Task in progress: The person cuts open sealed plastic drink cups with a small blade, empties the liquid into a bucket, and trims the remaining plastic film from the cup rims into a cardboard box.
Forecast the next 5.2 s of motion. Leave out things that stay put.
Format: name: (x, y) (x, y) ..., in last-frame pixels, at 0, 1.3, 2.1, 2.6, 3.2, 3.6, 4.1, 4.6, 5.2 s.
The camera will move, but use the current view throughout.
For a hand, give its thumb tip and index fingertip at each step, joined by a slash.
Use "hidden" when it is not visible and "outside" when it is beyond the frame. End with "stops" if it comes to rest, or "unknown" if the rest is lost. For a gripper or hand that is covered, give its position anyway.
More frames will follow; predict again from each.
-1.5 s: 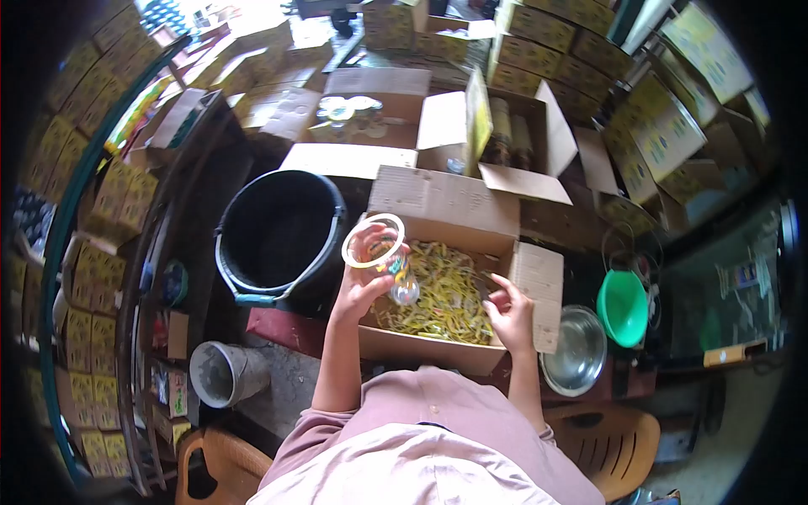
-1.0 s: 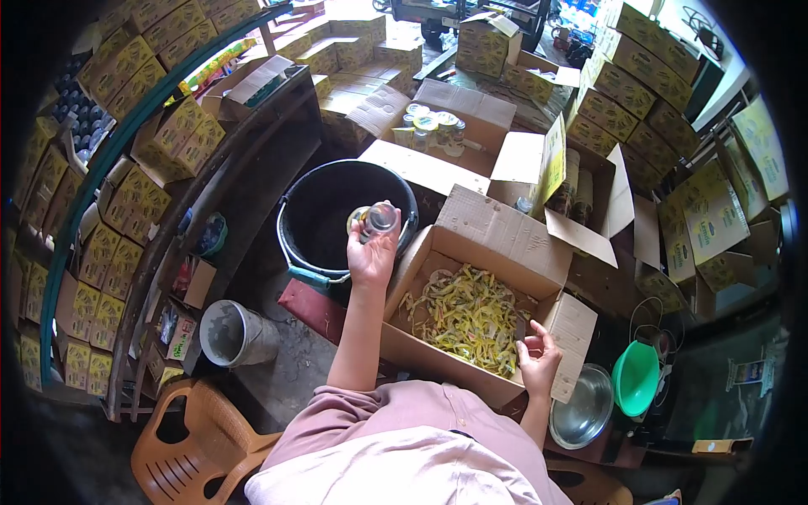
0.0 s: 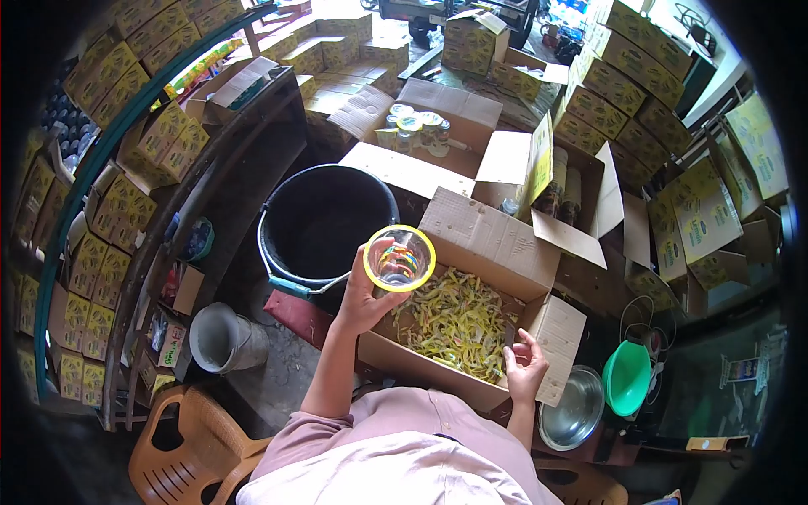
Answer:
clear plastic drink cup with yellow rim: (399, 260) hidden (513, 208) stops
lemon plastic drink cup with yellow top: hidden hidden hidden hidden (410, 125) (414, 127) (408, 129) (450, 112) (414, 360)
small metal blade: (510, 337) (542, 321) (536, 318) (528, 311) (520, 305) (517, 303) (521, 305) (539, 306) (539, 319)
left hand: (409, 292)/(385, 241) (503, 222)/(505, 219) (510, 219)/(516, 206) (528, 199)/(525, 186) (416, 149)/(399, 129) (417, 148)/(412, 130) (416, 138)/(395, 137) (422, 112)/(439, 114) (398, 340)/(458, 337)
right hand: (508, 350)/(520, 332) (541, 330)/(550, 319) (534, 325)/(544, 314) (526, 320)/(535, 307) (517, 313)/(527, 302) (515, 311)/(524, 300) (518, 313)/(528, 302) (536, 312)/(549, 300) (531, 333)/(550, 313)

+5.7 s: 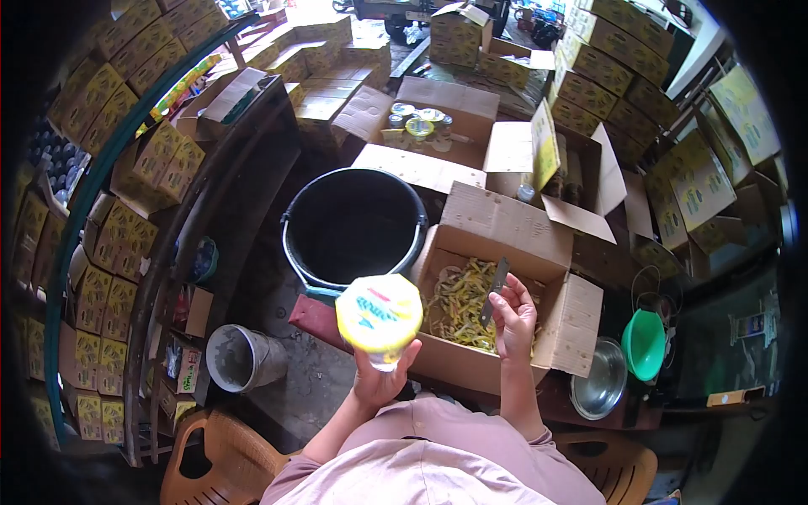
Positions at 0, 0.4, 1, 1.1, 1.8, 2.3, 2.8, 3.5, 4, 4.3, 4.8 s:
lemon plastic drink cup with yellow top: (380, 321) (322, 263) (343, 209) (343, 217) (345, 216) (345, 217) (345, 216) (352, 226) stops
small metal blade: (496, 284) (461, 251) (369, 193) (355, 189) (345, 202) (341, 205) (348, 214) (346, 221) (347, 222) (348, 225) (355, 224)
left hand: (351, 337)/(395, 323) (338, 311)/(354, 246) (362, 227)/(354, 204) (362, 226)/(350, 202) (366, 231)/(343, 199) (366, 233)/(343, 199) (363, 232)/(341, 199) (368, 243)/(358, 209) stops
right hand: (494, 297)/(506, 276) (460, 268)/(473, 244) (388, 211)/(380, 188) (375, 204)/(366, 183) (362, 228)/(351, 206) (362, 224)/(347, 206) (371, 236)/(357, 219) (376, 225)/(356, 222) (381, 227)/(354, 224) (380, 227)/(353, 225) (383, 227)/(362, 223)

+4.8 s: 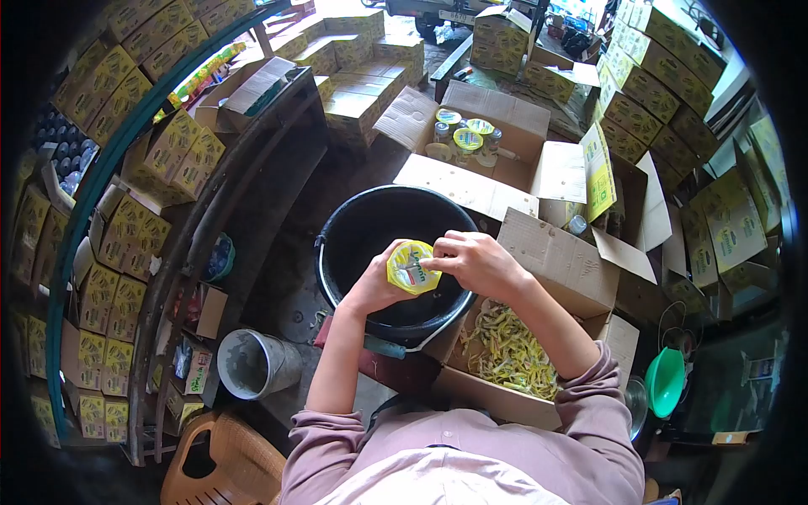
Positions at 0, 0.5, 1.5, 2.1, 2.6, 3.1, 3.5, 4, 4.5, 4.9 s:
lemon plastic drink cup with yellow top: (412, 268) (412, 268) (383, 275) (376, 241) (392, 239) (401, 299) (393, 310) (396, 285) (400, 306) (497, 267)
small metal blade: (414, 265) (425, 263) (540, 339) (585, 396) (604, 397) (609, 387) (611, 389) (608, 389) (618, 381) (616, 377)
left hand: (426, 290)/(419, 250) (425, 289)/(420, 250) (395, 287)/(407, 257) (377, 271)/(399, 231) (415, 263)/(408, 221) (428, 301)/(391, 283) (418, 312)/(378, 295) (419, 303)/(376, 289) (430, 302)/(387, 297) (516, 251)/(502, 227)
right hand: (447, 270)/(424, 266) (459, 268)/(443, 263) (548, 353)/(549, 340) (585, 403)/(591, 393) (603, 408)/(610, 397) (609, 399)/(616, 389) (610, 400)/(619, 389) (604, 402)/(616, 390) (612, 393)/(628, 378) (610, 389)/(624, 371)

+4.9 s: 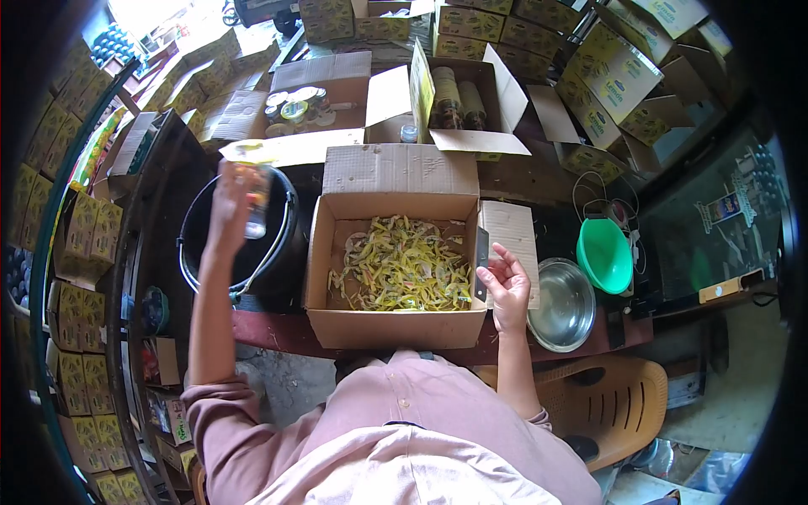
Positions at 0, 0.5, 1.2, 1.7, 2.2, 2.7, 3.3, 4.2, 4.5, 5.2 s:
lemon plastic drink cup with yellow top: (252, 192) (414, 247) (406, 262) (408, 267) (404, 282) (399, 269) (414, 231) (414, 233) (410, 236) (412, 244)
small metal blade: (482, 255) (459, 247) (430, 257) (430, 265) (434, 259) (430, 244) (431, 228) (436, 230) (433, 238) (431, 238)
left hand: (250, 171)/(250, 160) (419, 272)/(400, 223) (415, 292)/(397, 240) (417, 301)/(409, 248) (410, 311)/(424, 261) (394, 291)/(425, 280) (419, 257)/(413, 206) (421, 254)/(406, 220) (421, 259)/(409, 223) (421, 267)/(420, 232)
right hand: (480, 271)/(493, 246) (467, 267)/(473, 249) (460, 273)/(451, 262) (457, 272)/(451, 244) (452, 266)/(443, 246) (447, 246)/(437, 226) (453, 231)/(446, 207) (455, 238)/(453, 207) (453, 243)/(448, 213) (450, 244)/(443, 213)

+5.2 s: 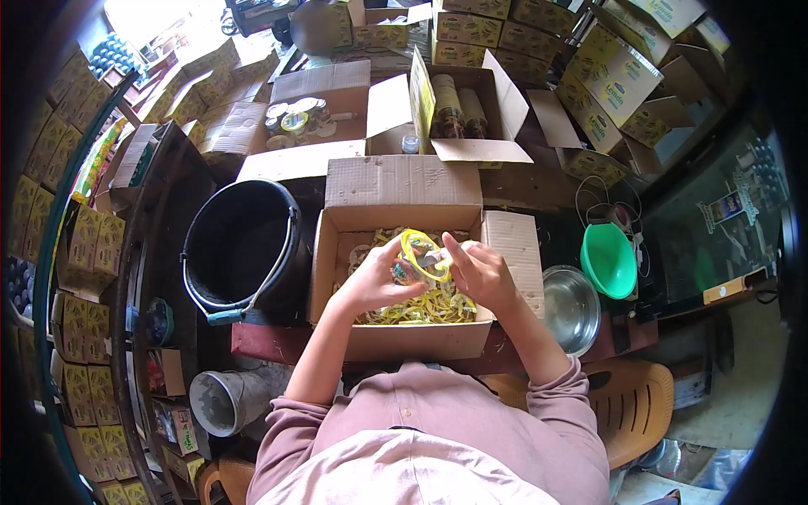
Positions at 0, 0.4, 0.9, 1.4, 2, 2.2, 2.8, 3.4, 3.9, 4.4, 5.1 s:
lemon plastic drink cup with yellow top: (417, 260) (414, 265) (410, 266) (409, 248) (410, 266) (407, 271) (401, 285) (385, 261) (391, 240) (387, 243) (394, 257)
small metal blade: (436, 255) (435, 256) (435, 257) (430, 245) (430, 253) (432, 253) (422, 250) (453, 220) (458, 239) (438, 243) (433, 253)
left hand: (425, 284)/(424, 248) (421, 291)/(423, 252) (415, 289)/(414, 240) (422, 268)/(405, 228) (425, 295)/(426, 255) (415, 302)/(424, 261) (395, 294)/(426, 298) (396, 290)/(402, 250) (404, 269)/(380, 215) (414, 263)/(376, 219) (422, 278)/(386, 236)
right hand: (454, 260)/(447, 230) (458, 259)/(450, 230) (453, 261)/(447, 232) (450, 249)/(445, 217) (448, 256)/(442, 228) (450, 254)/(442, 226) (435, 258)/(427, 233) (468, 244)/(448, 205) (472, 257)/(466, 234) (438, 260)/(444, 244) (434, 273)/(436, 259)

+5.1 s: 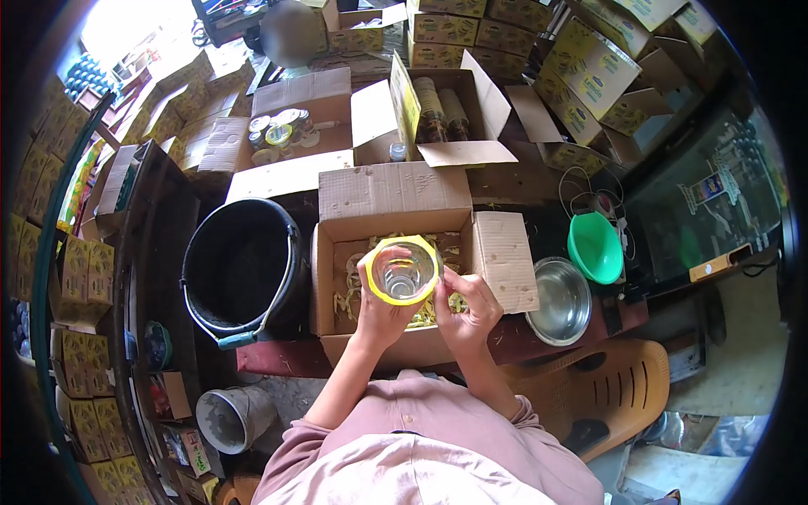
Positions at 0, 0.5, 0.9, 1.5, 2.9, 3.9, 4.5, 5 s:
lemon plastic drink cup with yellow top: (403, 271) (394, 296) (393, 284) (413, 282) (409, 279) (411, 278) (412, 272) (409, 263)
small metal blade: (439, 265) (426, 282) (436, 274) (448, 262) (438, 254) (438, 251) stops
left hand: (430, 288)/(393, 252) (412, 323)/(392, 273) (414, 311)/(396, 265) (437, 306)/(407, 262) (437, 305)/(408, 247) (428, 308)/(416, 254) (427, 300)/(408, 249) (428, 290)/(408, 245)
right hand: (441, 284)/(444, 272) (433, 296)/(432, 279) (441, 291)/(451, 268) (451, 278)/(467, 256) (442, 268)/(471, 225) (443, 266)/(479, 219) (439, 266)/(484, 220) (442, 266)/(488, 226)

